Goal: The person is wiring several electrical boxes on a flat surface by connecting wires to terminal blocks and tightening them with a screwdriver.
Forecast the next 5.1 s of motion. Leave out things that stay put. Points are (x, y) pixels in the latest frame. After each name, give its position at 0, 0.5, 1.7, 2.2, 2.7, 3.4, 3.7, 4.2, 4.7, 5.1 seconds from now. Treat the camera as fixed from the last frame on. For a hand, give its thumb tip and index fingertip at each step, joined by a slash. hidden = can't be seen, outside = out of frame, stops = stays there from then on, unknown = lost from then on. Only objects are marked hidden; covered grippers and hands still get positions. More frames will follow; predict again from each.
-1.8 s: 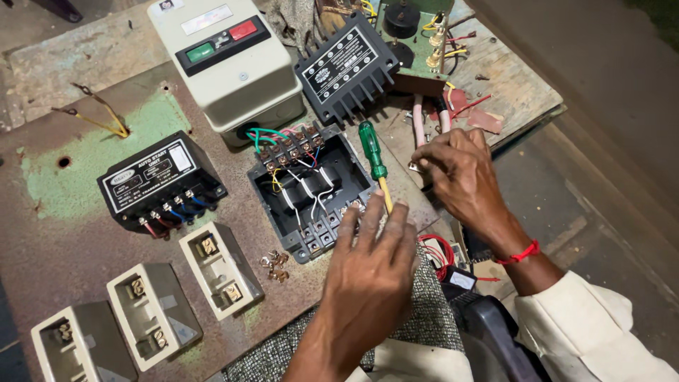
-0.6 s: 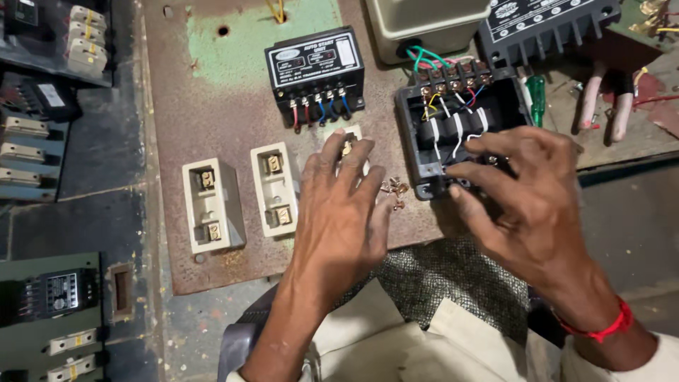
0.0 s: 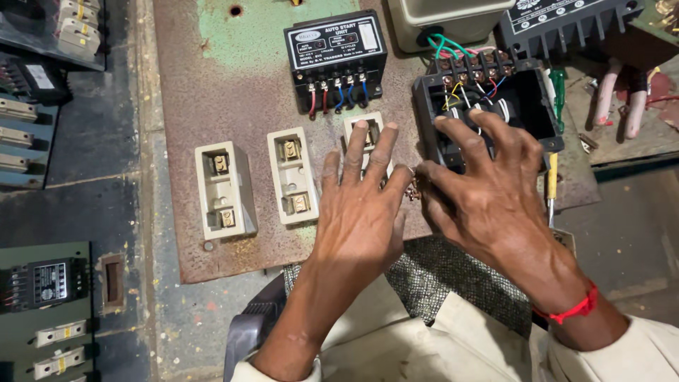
small reddish sandpaper piece: (672, 115) (672, 115) (672, 115) outside outside outside (581, 157) (517, 145) (512, 148) (515, 153)
white-sleeved wire with copper tip: (505, 115) (505, 115) (505, 115) (501, 130) (497, 144) (492, 150) (497, 138) (498, 136) (501, 140) (499, 142)
left hand: (398, 211)/(401, 170) (391, 205)/(400, 178) (455, 173)/(484, 154) (464, 160)/(501, 143) (475, 142)/(495, 142) (477, 144)/(498, 137) (477, 133)/(502, 126) (470, 132)/(506, 121) (469, 137)/(507, 126) (469, 140)/(508, 127)
right hand: (430, 203)/(425, 171) (432, 209)/(424, 174) (585, 182)/(593, 170) outside outside outside (595, 150)/(591, 140) (525, 148)/(528, 127) (528, 161)/(519, 134) (532, 165)/(519, 137)

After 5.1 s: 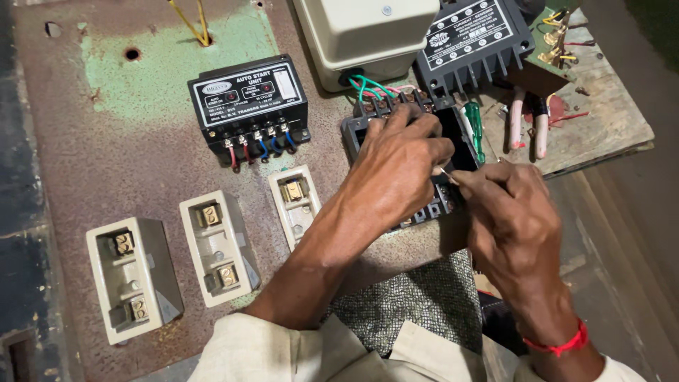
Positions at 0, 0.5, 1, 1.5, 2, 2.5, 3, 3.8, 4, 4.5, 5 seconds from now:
small reddish sandpaper piece: (454, 178) (444, 179) (449, 188) (445, 179) (478, 187) (472, 177) (501, 168) (516, 152) (510, 159) stops
left hand: (412, 169)/(446, 155) (411, 169)/(445, 155) (415, 173)/(448, 157) (420, 173)/(447, 158) (418, 166)/(448, 159) (433, 167)/(444, 153) (435, 167)/(459, 151) (501, 186)/(497, 167) (476, 176)/(493, 173) (475, 174)/(481, 155) (483, 168)/(496, 139)
right hand: (472, 195)/(458, 171) (470, 207)/(453, 178) (477, 206)/(459, 175) (472, 212)/(455, 181) (494, 180)/(488, 167) (480, 173)/(475, 161) (513, 168)/(511, 159) (508, 184)/(508, 156) (505, 185)/(517, 153) (496, 185)/(511, 149) (491, 182)/(502, 138)

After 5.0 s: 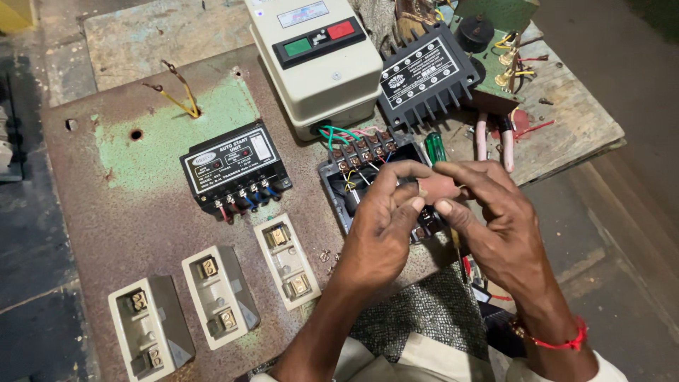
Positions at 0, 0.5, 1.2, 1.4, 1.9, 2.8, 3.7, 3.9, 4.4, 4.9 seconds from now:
small reddish sandpaper piece: (437, 189) (442, 192) (450, 197) (437, 204) (423, 195) (414, 195) (406, 204) (409, 208) (409, 206) hidden
left hand: (423, 197)/(431, 170) (429, 192)/(427, 188) (386, 211)/(404, 191) (386, 210)/(404, 195) (380, 199)/(401, 184) (382, 203)/(401, 178) (381, 211)/(403, 190) (377, 212)/(403, 185) (386, 211)/(404, 187) (388, 212)/(406, 189)
right hand: (438, 205)/(441, 166) (453, 199)/(442, 184) (455, 198)/(449, 185) (438, 204)/(435, 192) (421, 197)/(420, 186) (425, 194)/(415, 185) (436, 204)/(407, 196) (430, 202)/(410, 197) (434, 201)/(408, 199) (434, 200)/(409, 203)

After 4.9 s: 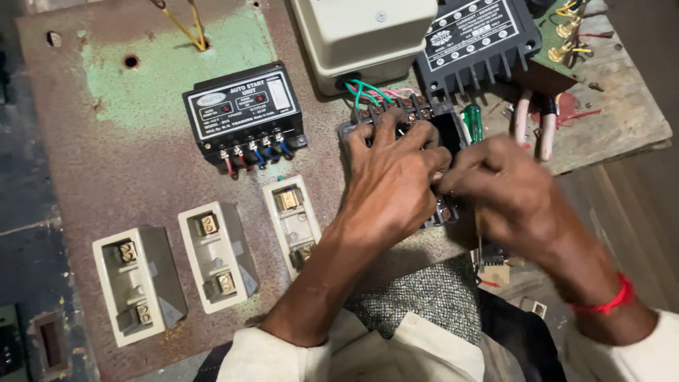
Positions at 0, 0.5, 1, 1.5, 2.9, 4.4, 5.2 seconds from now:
white-sleeved wire with copper tip: (437, 176) (434, 173) (435, 177) (434, 178) (430, 177) (436, 166) (437, 162)
left hand: (420, 185)/(444, 161) (422, 183)/(442, 158) (419, 185)/(441, 154) (415, 182)/(441, 159) (411, 179)/(437, 157) (426, 179)/(435, 144) (438, 186)/(435, 144)
right hand: (477, 177)/(448, 178) (479, 191)/(447, 184) (478, 196)/(450, 186) (479, 183)/(453, 180) (477, 176)/(451, 171) (466, 166)/(458, 168) (467, 170)/(457, 174)

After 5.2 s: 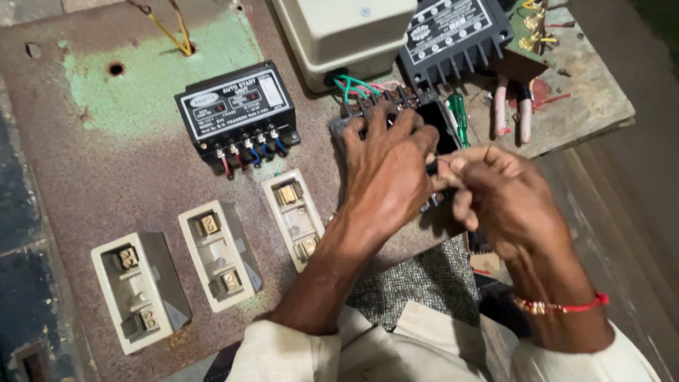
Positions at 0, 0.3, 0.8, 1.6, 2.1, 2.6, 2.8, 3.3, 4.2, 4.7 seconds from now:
small reddish sandpaper piece: (448, 168) (451, 167) (446, 171) (451, 165) (451, 170) (452, 168) (471, 160) (443, 153) stops
left hand: (436, 181)/(430, 141) (437, 175)/(433, 144) (436, 171)/(434, 141) (426, 174)/(433, 145) (423, 173)/(434, 146) (421, 169)/(431, 147) (414, 173)/(431, 147) (425, 170)/(428, 147) (420, 178)/(427, 152) (424, 173)/(428, 148)
right hand: (461, 164)/(452, 168) (465, 160)/(454, 164) (465, 161)/(452, 162) (464, 157)/(456, 157) (467, 159)/(459, 158) (469, 157)/(459, 155) (484, 159)/(482, 142) (456, 153)/(466, 156) (454, 159)/(468, 165) (453, 161)/(465, 166)

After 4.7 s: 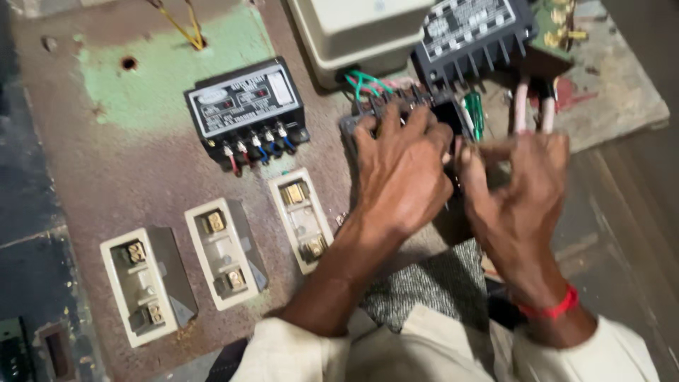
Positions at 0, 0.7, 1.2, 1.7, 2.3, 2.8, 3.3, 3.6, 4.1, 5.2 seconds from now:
small reddish sandpaper piece: (459, 152) (464, 161) (461, 162) (458, 165) (463, 153) (455, 149) (461, 156) (474, 170) (464, 157) (462, 166)
left hand: (437, 172)/(443, 145) (437, 172)/(444, 140) (435, 172)/(442, 146) (429, 174)/(438, 142) (431, 179)/(440, 149) (430, 182)/(441, 148) (432, 183)/(440, 149) (425, 180)/(437, 152) (431, 181)/(443, 145) (421, 177)/(439, 146)
right hand: (469, 160)/(481, 166) (465, 154)/(480, 151) (463, 158)/(479, 155) (473, 162)/(482, 162) (472, 162)/(485, 160) (468, 158)/(477, 157) (479, 157)/(483, 155) (487, 162)/(487, 163) (478, 157)/(472, 151) (479, 155)/(473, 149)

